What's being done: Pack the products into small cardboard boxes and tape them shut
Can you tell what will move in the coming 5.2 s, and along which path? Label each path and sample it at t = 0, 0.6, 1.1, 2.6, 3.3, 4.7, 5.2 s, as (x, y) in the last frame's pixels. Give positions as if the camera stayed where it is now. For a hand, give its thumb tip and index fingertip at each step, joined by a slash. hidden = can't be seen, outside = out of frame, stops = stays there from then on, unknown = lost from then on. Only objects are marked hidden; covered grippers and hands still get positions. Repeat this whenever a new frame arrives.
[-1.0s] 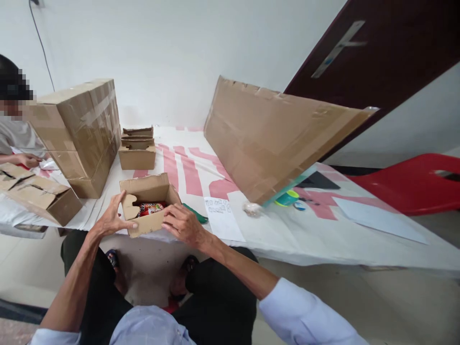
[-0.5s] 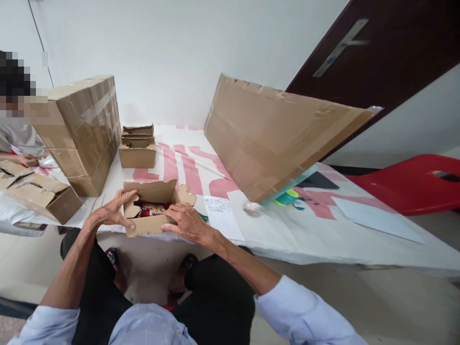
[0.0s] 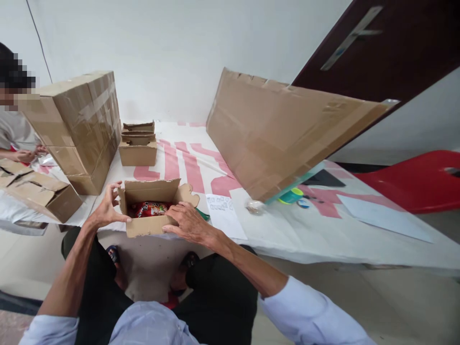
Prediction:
small cardboard box: (152, 208) (155, 209) (156, 208) (157, 208) (157, 208) (162, 203) (162, 199)
red snack packet: (149, 209) (146, 211) (147, 204) (149, 166) (148, 139) (134, 170) (140, 157)
left hand: (133, 220)/(123, 190) (132, 228)/(119, 189) (134, 224)/(124, 184) (136, 173)/(136, 172) (126, 150)/(131, 143) (128, 176)/(125, 173) (135, 162)/(131, 161)
right hand: (163, 228)/(165, 219) (161, 211)/(160, 207) (164, 197)/(164, 201) unknown

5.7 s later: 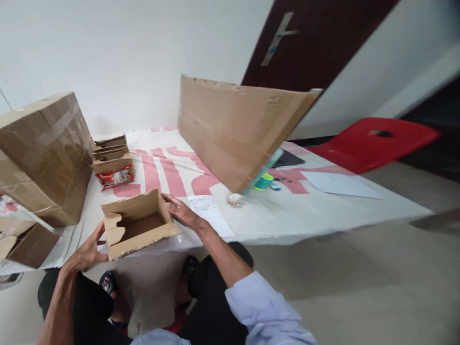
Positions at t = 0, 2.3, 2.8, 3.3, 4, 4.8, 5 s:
small cardboard box: (139, 225) (114, 180) (116, 170) (120, 173) stops
small taped cardboard box: (25, 243) (25, 243) (25, 243) (25, 243) (25, 243) (107, 240) (105, 241)
left hand: (113, 255)/(111, 218) (112, 193)/(100, 187) unknown
right hand: (163, 205)/(154, 194) (132, 190)/(129, 180) (133, 177)/(130, 170) (131, 193)/(129, 190) (183, 232)/(180, 226) (165, 232)/(162, 222) (147, 247)/(146, 224)

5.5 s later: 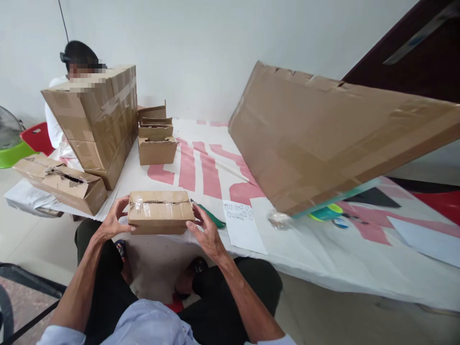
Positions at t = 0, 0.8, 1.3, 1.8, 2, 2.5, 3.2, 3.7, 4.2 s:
small taped cardboard box: (161, 212) (175, 211) (173, 208) (163, 206) (162, 207) (163, 207) (164, 208) (177, 205) (172, 200)
left hand: (136, 229)/(132, 201) (154, 236)/(147, 195) (157, 231)/(150, 193) (169, 230)/(159, 191) (169, 230)/(160, 192) (170, 229)/(162, 191) (172, 229)/(163, 191) (168, 228)/(159, 190) (161, 215)/(150, 183)
right hand: (187, 220)/(190, 203) (207, 214)/(200, 208) (207, 202)/(203, 195) (162, 200)/(159, 200) (163, 201)/(161, 202) (163, 200)/(160, 201) (164, 200)/(161, 200) (187, 181)/(187, 186) (258, 203)/(259, 206)

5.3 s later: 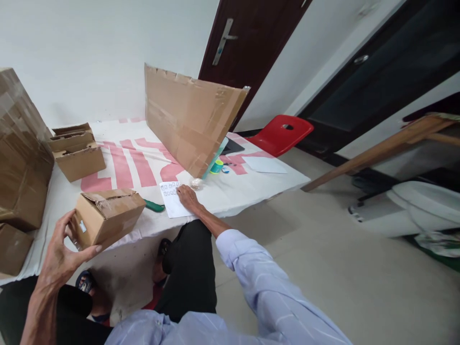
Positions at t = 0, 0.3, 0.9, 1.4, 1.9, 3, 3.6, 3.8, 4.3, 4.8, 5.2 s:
small taped cardboard box: (108, 217) (107, 219) (100, 230) (97, 234) (99, 233) (99, 233) (110, 221) (104, 222) (102, 221) (103, 222) (95, 237)
small white sticker: (83, 226) (83, 226) (83, 226) (95, 231) (94, 231) hidden (126, 189) (181, 187) hidden hidden hidden
left hand: (99, 241)/(76, 210) (100, 242)/(78, 212) (109, 252)/(87, 216) (110, 250)/(89, 216) (111, 251)/(91, 215) (110, 248)/(93, 217) (104, 250)/(83, 216) (92, 249)/(70, 219) (90, 250)/(70, 218) (89, 253)/(70, 221) (76, 268)/(53, 240)
right hand: (179, 192)/(177, 195) (182, 191)/(180, 194) (86, 223)/(91, 228) (95, 232)/(94, 228) (96, 231)/(91, 229) (96, 230)/(92, 230) (129, 189)/(133, 194) (181, 186)/(184, 191) (184, 192)/(182, 195) (184, 193)/(184, 198) (182, 197)/(179, 197)

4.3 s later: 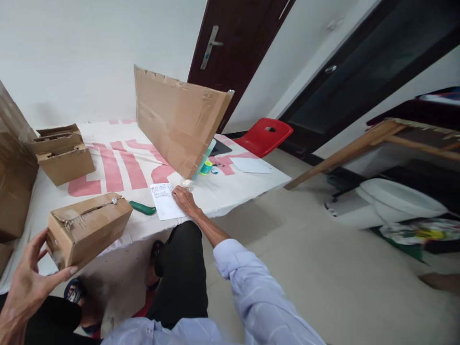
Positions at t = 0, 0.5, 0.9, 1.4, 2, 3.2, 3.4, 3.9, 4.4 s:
small taped cardboard box: (88, 228) (89, 230) (80, 245) (80, 248) (75, 244) (75, 240) (75, 241) (83, 241) (84, 244)
small white sticker: (114, 200) (114, 200) (114, 200) (93, 224) (92, 216) (167, 186) (167, 186) hidden hidden
left hand: (74, 261)/(52, 227) (73, 264)/(52, 230) (59, 281)/(33, 252) (57, 283)/(40, 259) (54, 274)/(33, 252) (49, 278)/(31, 253) (49, 278)/(31, 253) (58, 277)/(39, 260) (56, 278)/(46, 258)
right hand: (174, 194)/(172, 197) (174, 196)/(174, 200) (172, 199)/(169, 199) (99, 225)/(95, 225) (88, 220)/(94, 217) (161, 186)/(163, 184) (163, 188)/(164, 184) (167, 195)/(167, 200) (132, 201)/(131, 203)

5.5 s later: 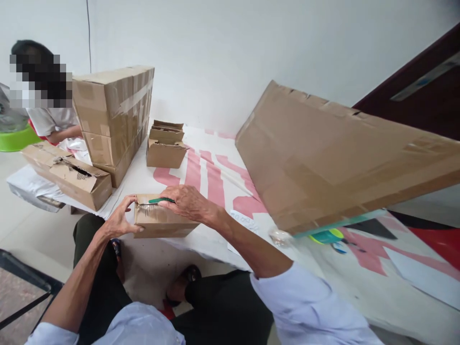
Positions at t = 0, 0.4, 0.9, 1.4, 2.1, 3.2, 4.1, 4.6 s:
small taped cardboard box: (164, 217) (164, 216) (165, 213) (166, 207) (165, 211) (178, 224) (188, 221) (188, 221)
green utility knife: (161, 200) (153, 201) (228, 189) (223, 203) (217, 223) (217, 223) (217, 223) hidden
green plastic jar: hidden hidden hidden hidden (167, 213) (177, 194) (180, 140) (172, 162)
left hand: (142, 229)/(140, 204) (142, 227)/(141, 203) (143, 225)/(143, 197) (142, 226)/(141, 187) (148, 233)/(142, 188) (154, 232)/(153, 190) (182, 161)/(171, 135) (176, 179)/(170, 162)
right hand: (158, 203)/(159, 204) (153, 202)/(159, 203) (221, 191)/(221, 193) (194, 200)/(189, 199) (180, 226)/(176, 228) (185, 204)/(175, 177) (191, 151)/(182, 135) (175, 165)/(172, 160)

